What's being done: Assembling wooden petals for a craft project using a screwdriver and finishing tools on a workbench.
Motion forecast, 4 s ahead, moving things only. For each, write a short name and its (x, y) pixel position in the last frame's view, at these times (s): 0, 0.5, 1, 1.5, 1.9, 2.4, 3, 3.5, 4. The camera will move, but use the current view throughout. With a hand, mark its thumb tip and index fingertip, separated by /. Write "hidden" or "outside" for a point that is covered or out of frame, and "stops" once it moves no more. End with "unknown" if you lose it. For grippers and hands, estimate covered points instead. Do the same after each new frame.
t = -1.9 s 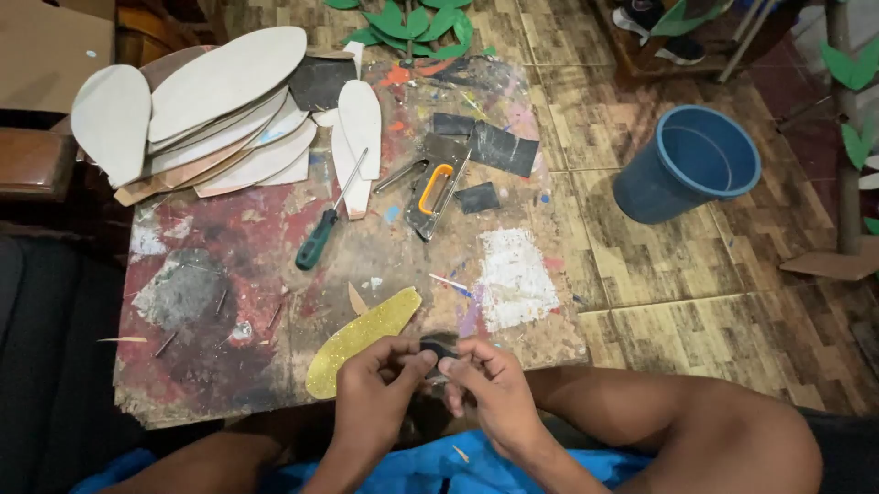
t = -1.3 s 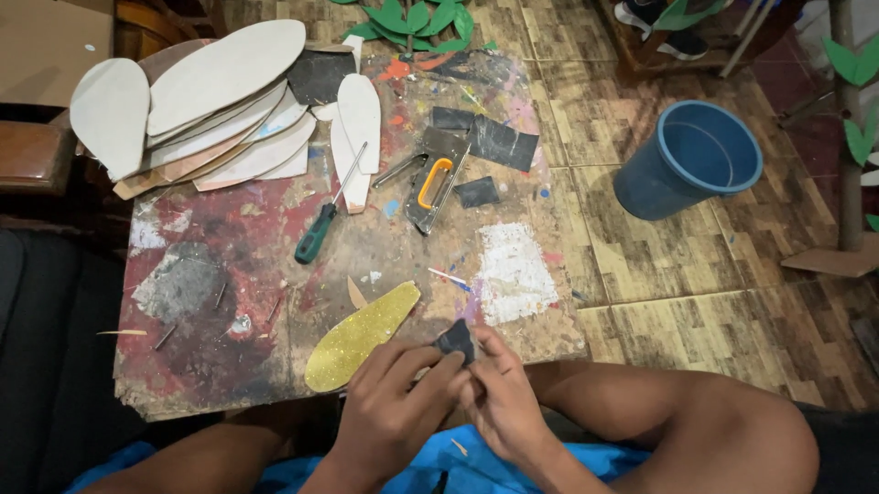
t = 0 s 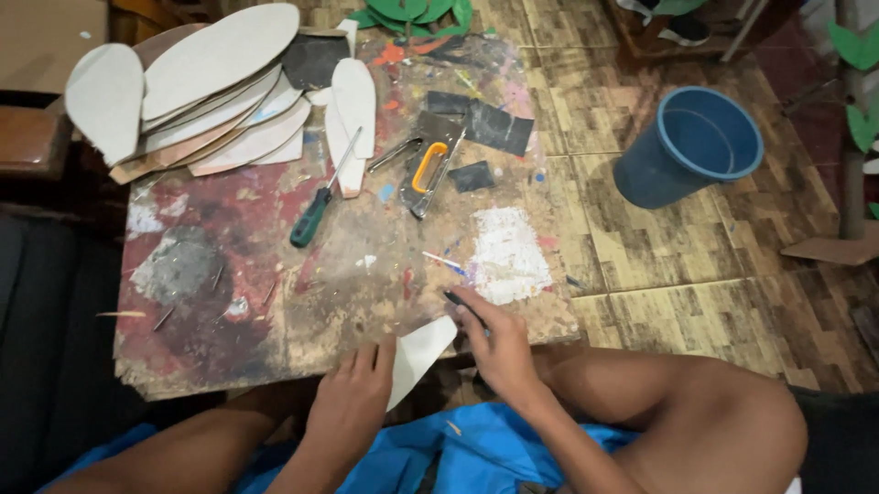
gold glitter wooden petal: (409, 360) (370, 342) (384, 327) (388, 325) (390, 339) stops
folded black sandpaper piece: (461, 305) (436, 332) (467, 301) (439, 304) (433, 309) (419, 316) (430, 317) (434, 327) (444, 320)
left hand: (383, 371)/(387, 338) (368, 325)/(377, 345) (348, 349)/(366, 324) (361, 366)/(389, 321) (376, 366)/(393, 334) (364, 373)/(389, 332) (372, 374)/(390, 336) (384, 376)/(400, 329) (381, 366)/(392, 331)
right hand: (462, 311)/(450, 289) (444, 328)/(426, 327) (464, 297)/(450, 287) (421, 294)/(417, 286) (418, 305)/(416, 285) (420, 319)/(413, 294) (434, 306)/(435, 283) (434, 307)/(442, 304) (441, 304)/(431, 301)

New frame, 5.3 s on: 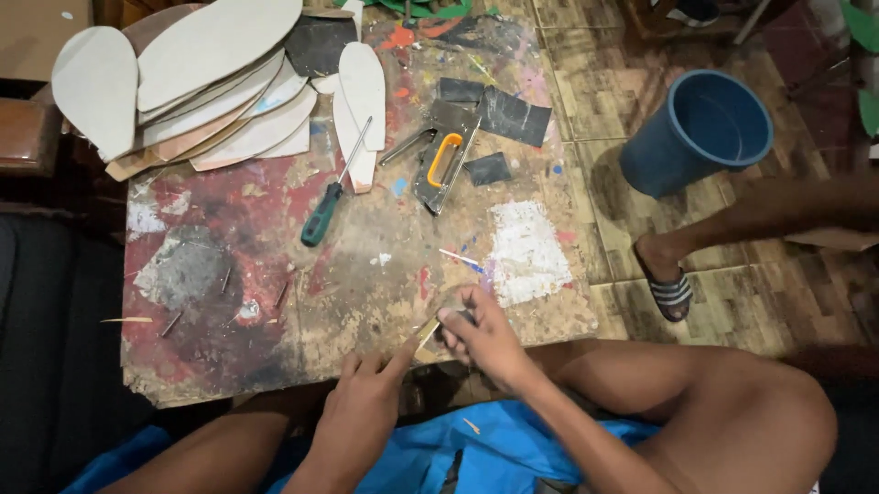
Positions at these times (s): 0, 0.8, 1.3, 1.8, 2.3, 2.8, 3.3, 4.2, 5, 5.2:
folded black sandpaper piece: (456, 320) (463, 304) (453, 307) (461, 304) (459, 307) (453, 304) (449, 307) (476, 287) (455, 300) (455, 300)
right hand: (442, 311)/(447, 313) (463, 291)/(463, 297) (442, 298)/(454, 306) (453, 298)/(451, 297) (444, 300)/(458, 305) (440, 303)/(436, 299) (439, 302)/(429, 304) (471, 281)/(468, 289) (443, 300)/(439, 291) (442, 302)/(440, 292)

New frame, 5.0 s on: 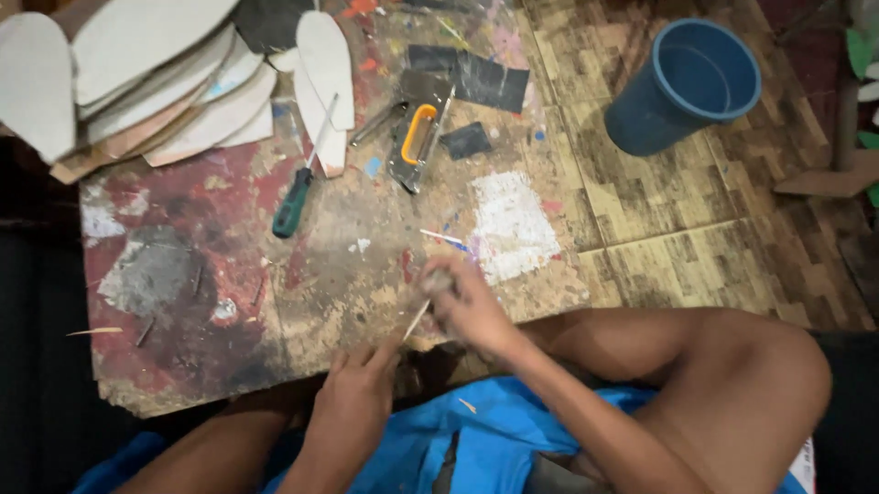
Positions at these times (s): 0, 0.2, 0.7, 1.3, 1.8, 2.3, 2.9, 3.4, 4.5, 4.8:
folded black sandpaper piece: (438, 284) (438, 285) (440, 275) (442, 286) (470, 283) (449, 285) (449, 286) (446, 277) (437, 298) (433, 300)
right hand: (426, 285)/(422, 276) (425, 288)/(422, 277) (430, 273)/(427, 267) (433, 279)/(426, 277) (465, 277)/(457, 272) (438, 283)/(434, 277) (437, 280)/(432, 275) (436, 276)/(427, 268) (427, 299)/(429, 284) (437, 315)/(433, 285)

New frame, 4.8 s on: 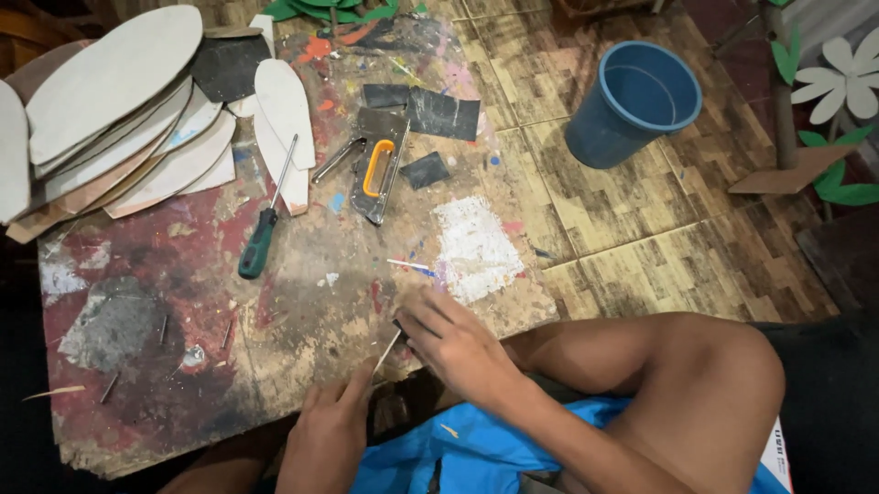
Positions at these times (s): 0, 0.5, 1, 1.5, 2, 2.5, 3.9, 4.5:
right hand: (407, 343)/(401, 313) (414, 343)/(397, 321) (404, 338)/(392, 315) (398, 342)/(382, 321) (403, 344)/(382, 324) (410, 335)/(393, 309) (425, 320)/(408, 299) (423, 325)/(406, 294)

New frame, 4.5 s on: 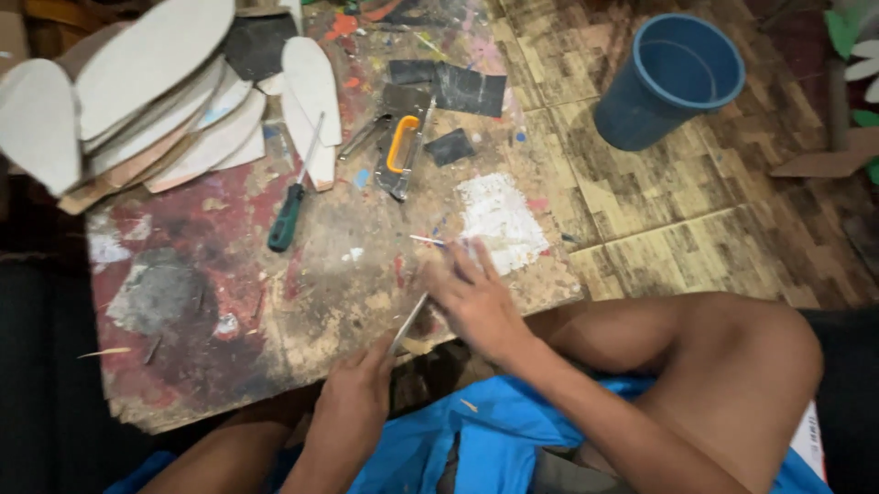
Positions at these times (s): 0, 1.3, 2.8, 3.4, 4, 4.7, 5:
gold glitter wooden petal: (401, 333) (398, 339) (398, 328) (409, 328) (408, 333) (410, 328) (413, 320)
folded black sandpaper piece: hidden (441, 297) (480, 290) (464, 291) (460, 292) (457, 290) (465, 286)
left hand: (389, 362)/(391, 333) (375, 374)/(396, 336) (383, 348)/(392, 324) (386, 364)/(399, 323) (378, 371)/(399, 326) (393, 364)/(404, 326) (395, 358)/(405, 327)
right hand: (442, 300)/(424, 269) (442, 298)/(428, 276) (465, 287)/(466, 289) (453, 291)/(452, 285) (481, 300)/(450, 259) (468, 288)/(448, 281) (473, 291)/(464, 278)

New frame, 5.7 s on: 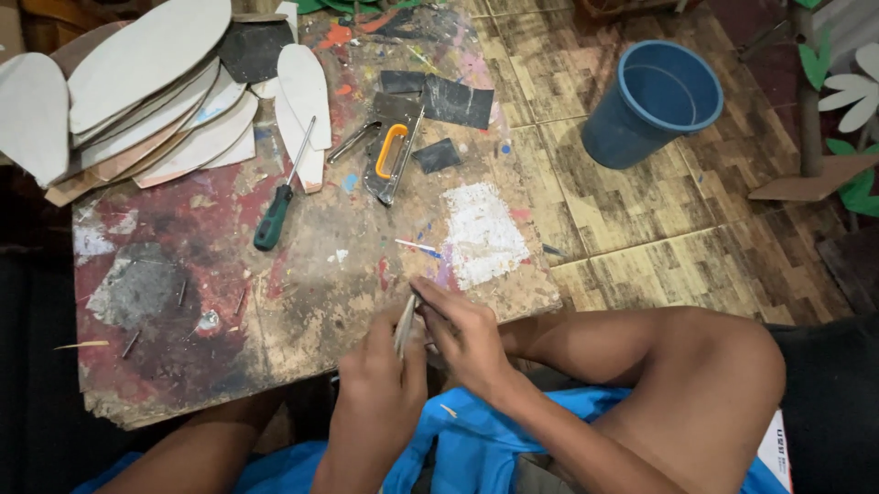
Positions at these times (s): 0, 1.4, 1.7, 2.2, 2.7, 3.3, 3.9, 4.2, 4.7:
gold glitter wooden petal: (405, 329) (415, 325) (411, 321) (400, 327) (396, 339) (406, 326) (387, 319) (398, 317) (408, 318)
folded black sandpaper piece: (422, 310) hidden hidden (424, 320) (415, 348) hidden hidden hidden hidden
left hand: (422, 333)/(416, 313) (414, 333)/(412, 322) (420, 332)/(409, 324) (411, 332)/(407, 302) (400, 350)/(416, 319) (415, 336)/(415, 319) (398, 322)/(401, 304) (404, 330)/(407, 312) (407, 339)/(406, 314)
right hand: (426, 311)/(414, 280) (443, 318)/(428, 285) (442, 325)/(430, 288) (444, 314)/(423, 286) (448, 349)/(418, 307) (440, 312)/(423, 282) (435, 314)/(408, 274) (433, 304)/(424, 302) (443, 303)/(419, 277)

